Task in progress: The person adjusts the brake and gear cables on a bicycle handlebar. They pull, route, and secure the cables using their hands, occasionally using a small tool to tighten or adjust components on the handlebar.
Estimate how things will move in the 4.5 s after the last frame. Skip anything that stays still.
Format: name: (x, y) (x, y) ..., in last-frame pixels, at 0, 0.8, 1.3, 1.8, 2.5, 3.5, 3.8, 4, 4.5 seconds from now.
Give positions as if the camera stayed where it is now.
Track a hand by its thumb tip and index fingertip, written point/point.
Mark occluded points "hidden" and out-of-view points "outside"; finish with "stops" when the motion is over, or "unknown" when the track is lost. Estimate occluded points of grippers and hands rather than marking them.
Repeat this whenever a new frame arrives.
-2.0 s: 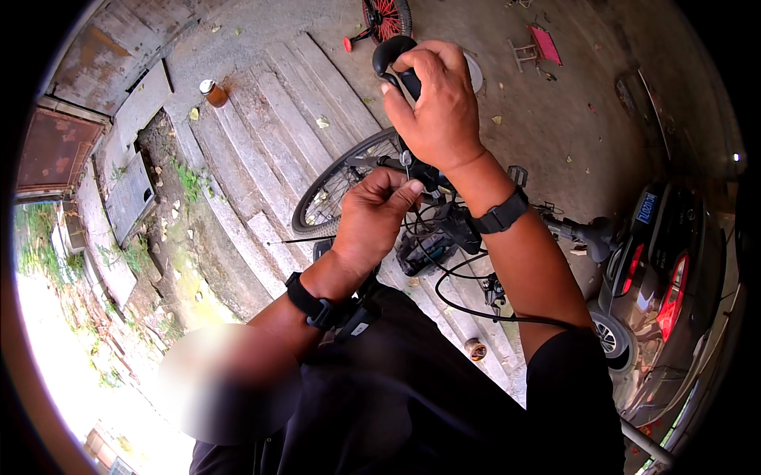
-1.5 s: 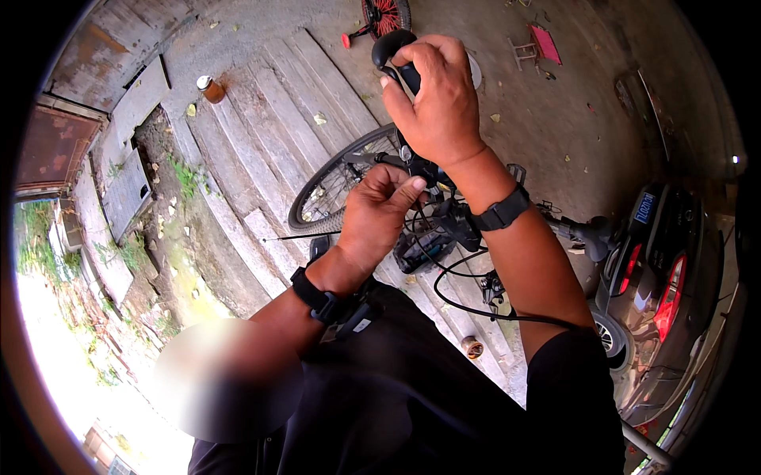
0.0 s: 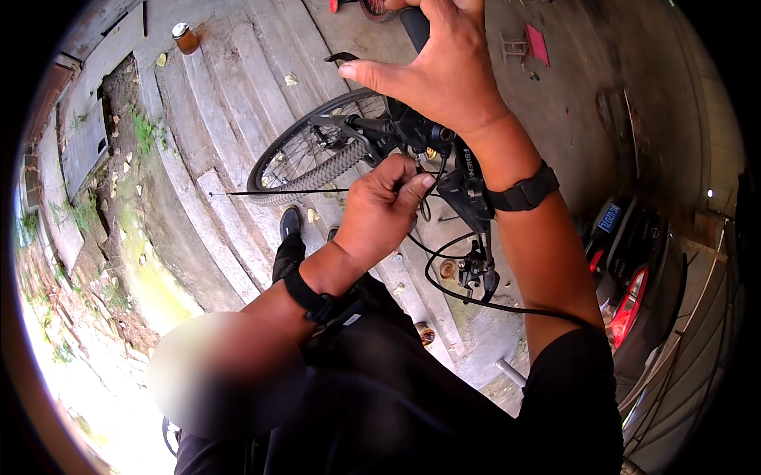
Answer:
dark grey mountain bike: (471, 196) (473, 234) (470, 235) (475, 237) (501, 232) (459, 169) (477, 161) (489, 156) (502, 149)
left hand: (428, 183)/(417, 187) (427, 182)/(419, 188) (428, 187)/(422, 197) (429, 180)/(432, 178) (373, 112)/(380, 112) (390, 33)/(377, 39) (298, 60)/(297, 59) (265, 111)/(269, 107) (312, 195)/(308, 190)
right hand: (369, 56)/outside (386, 117)/(416, 63) (383, 118)/(413, 74) (386, 116)/(413, 70) (476, 170)/(493, 131) (453, 261)/(444, 268) (449, 255)/(424, 274) (445, 250)/(411, 274) (444, 235)/(398, 258)

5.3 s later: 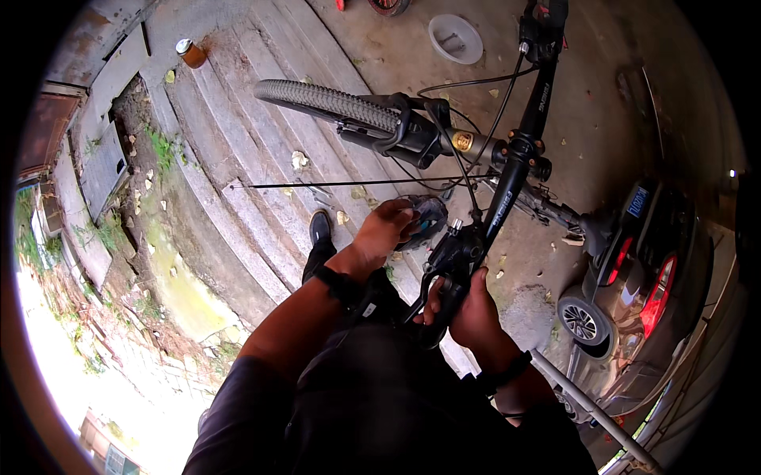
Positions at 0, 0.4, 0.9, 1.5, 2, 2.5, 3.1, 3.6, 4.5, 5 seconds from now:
dark grey mountain bike: (521, 152) (526, 150) (522, 152) (510, 170) stops
black brake cable with metal end: (357, 183) (361, 184) (364, 182) (366, 181) (400, 166) (427, 177) (509, 208) (501, 219) (499, 220) (504, 229)
left hand: (410, 210)/(412, 205) (415, 193)/(409, 180) (446, 204)/(442, 183) (431, 202)/(429, 191) (405, 190)/(404, 190) (390, 173)/(389, 173) (383, 171)/(383, 172) (383, 172)/(383, 172) (393, 181)/(383, 185) (392, 182)/(382, 188)
right hand: (489, 265)/(437, 288) (488, 281)/(432, 296) (468, 287)/(435, 289) (442, 192)/(438, 174) (447, 208)/(453, 206) (481, 228)/(483, 225) (494, 231)/(499, 222) (491, 230)/(491, 223) (487, 240)/(483, 239) (491, 256)/(490, 248)

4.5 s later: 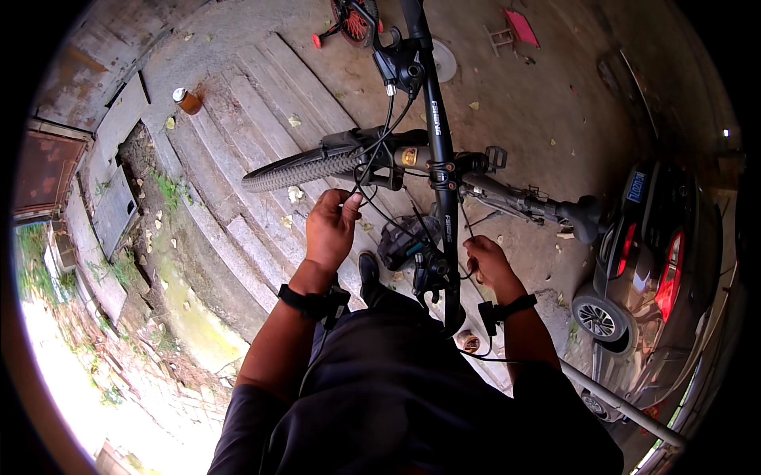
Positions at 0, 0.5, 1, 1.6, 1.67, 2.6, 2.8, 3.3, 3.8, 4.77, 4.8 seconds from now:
dark grey mountain bike: (444, 172) (444, 172) (444, 172) (446, 183) (446, 185) (443, 174) (444, 172) (444, 186) (449, 179) (462, 122) (463, 121)
black brake cable with metal end: (467, 222) (474, 230) (496, 215) (465, 209) (466, 217) (462, 332) (459, 335) hidden hidden (429, 233) (429, 232)
left hand: (356, 197)/(350, 202) (356, 198)/(350, 205) (357, 201)/(350, 207) (369, 219)/(363, 224) (372, 222)/(365, 225) (425, 318)/(421, 304) (421, 328)/(421, 316) (427, 351)/(435, 327) (415, 348)/(413, 319) (298, 240)/(306, 225) (297, 237)/(305, 224)
right hand: (467, 245)/(465, 246) (475, 261)/(473, 253) (510, 234)/(512, 228) (470, 263)/(464, 263) (470, 263)/(464, 263) (456, 263)/(449, 260) (453, 265)/(445, 260) (438, 269)/(431, 255) (420, 266)/(421, 238) (430, 276)/(415, 267) (431, 276)/(417, 267)

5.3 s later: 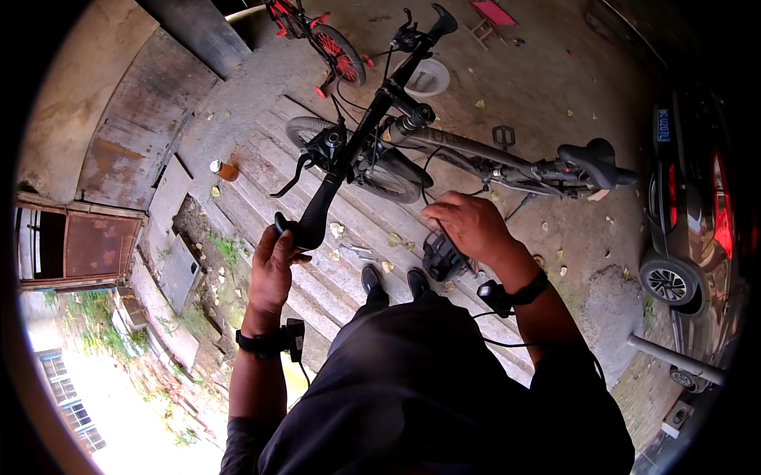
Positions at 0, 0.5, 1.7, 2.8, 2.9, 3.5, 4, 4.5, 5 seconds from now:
black brake cable with metal end: (428, 199) (446, 177) (335, 178) (339, 196) stops
left hand: (286, 231)/(296, 226) (290, 232)/(300, 227) (265, 144)/(268, 148) (367, 98)/(371, 100) (357, 94)/(362, 95) (356, 89)/(364, 91) (358, 95)/(364, 95) (368, 98)/(371, 100) (348, 76)/(354, 75)
right hand: (442, 223)/(430, 215) (424, 199)/(422, 195) (337, 187)/(351, 187) stops

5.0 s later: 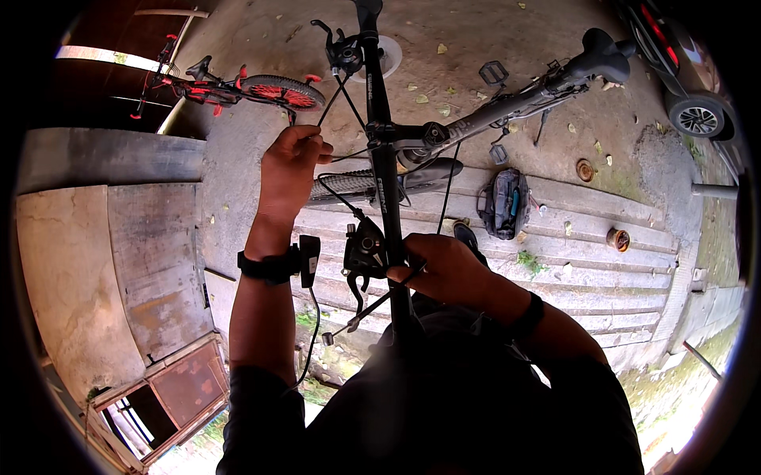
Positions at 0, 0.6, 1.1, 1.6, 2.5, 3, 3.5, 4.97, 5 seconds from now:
black brake cable with metal end: (404, 280) (404, 281) (407, 279) (407, 278) (406, 277) (405, 276) (406, 274) (407, 260) (406, 260)
left hand: (317, 140)/(321, 133) (298, 150)/(301, 143) (297, 166)/(301, 160) (311, 190)/(316, 184) (329, 216)/(334, 207) (328, 213)/(334, 207) (327, 214)/(332, 208) (370, 280)/(342, 249) (371, 281)/(341, 250)

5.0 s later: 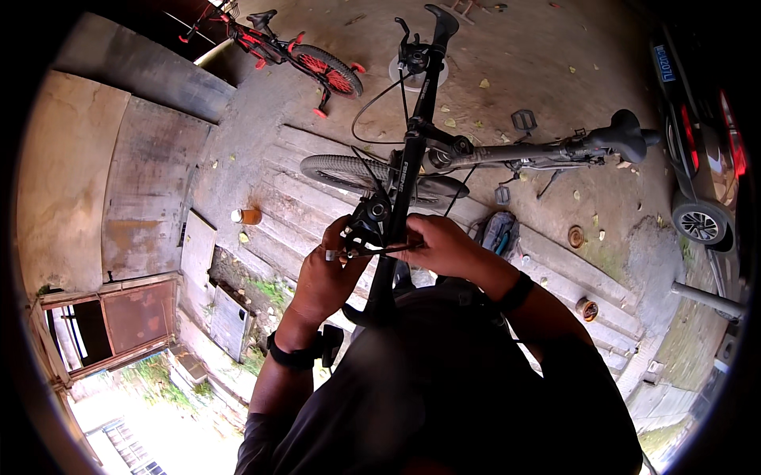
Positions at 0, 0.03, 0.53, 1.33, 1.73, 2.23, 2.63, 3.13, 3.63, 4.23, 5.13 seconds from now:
black brake cable with metal end: (402, 247) (402, 247) (428, 244) (516, 185) (509, 188) (465, 237) (477, 247) (486, 255) (501, 249) (503, 239) (486, 223)
left hand: (365, 254)/(350, 218) (365, 254)/(349, 218) (364, 254)/(348, 218) (366, 254)/(347, 218) (366, 254)/(347, 218) (369, 255)/(353, 221) (361, 259)/(353, 225) (335, 250)/(339, 229) (340, 240)/(346, 222) (344, 242)/(354, 230) (346, 244)/(356, 232)
right hand: (393, 255)/(398, 239) (393, 256)/(398, 239) (410, 256)/(417, 241) (500, 184)/(487, 195) (489, 191)/(477, 201) (442, 237)/(437, 233) (453, 240)/(448, 231) (480, 252)/(474, 239) (483, 242)/(475, 234) (484, 235)/(478, 229) (476, 224)/(470, 222)

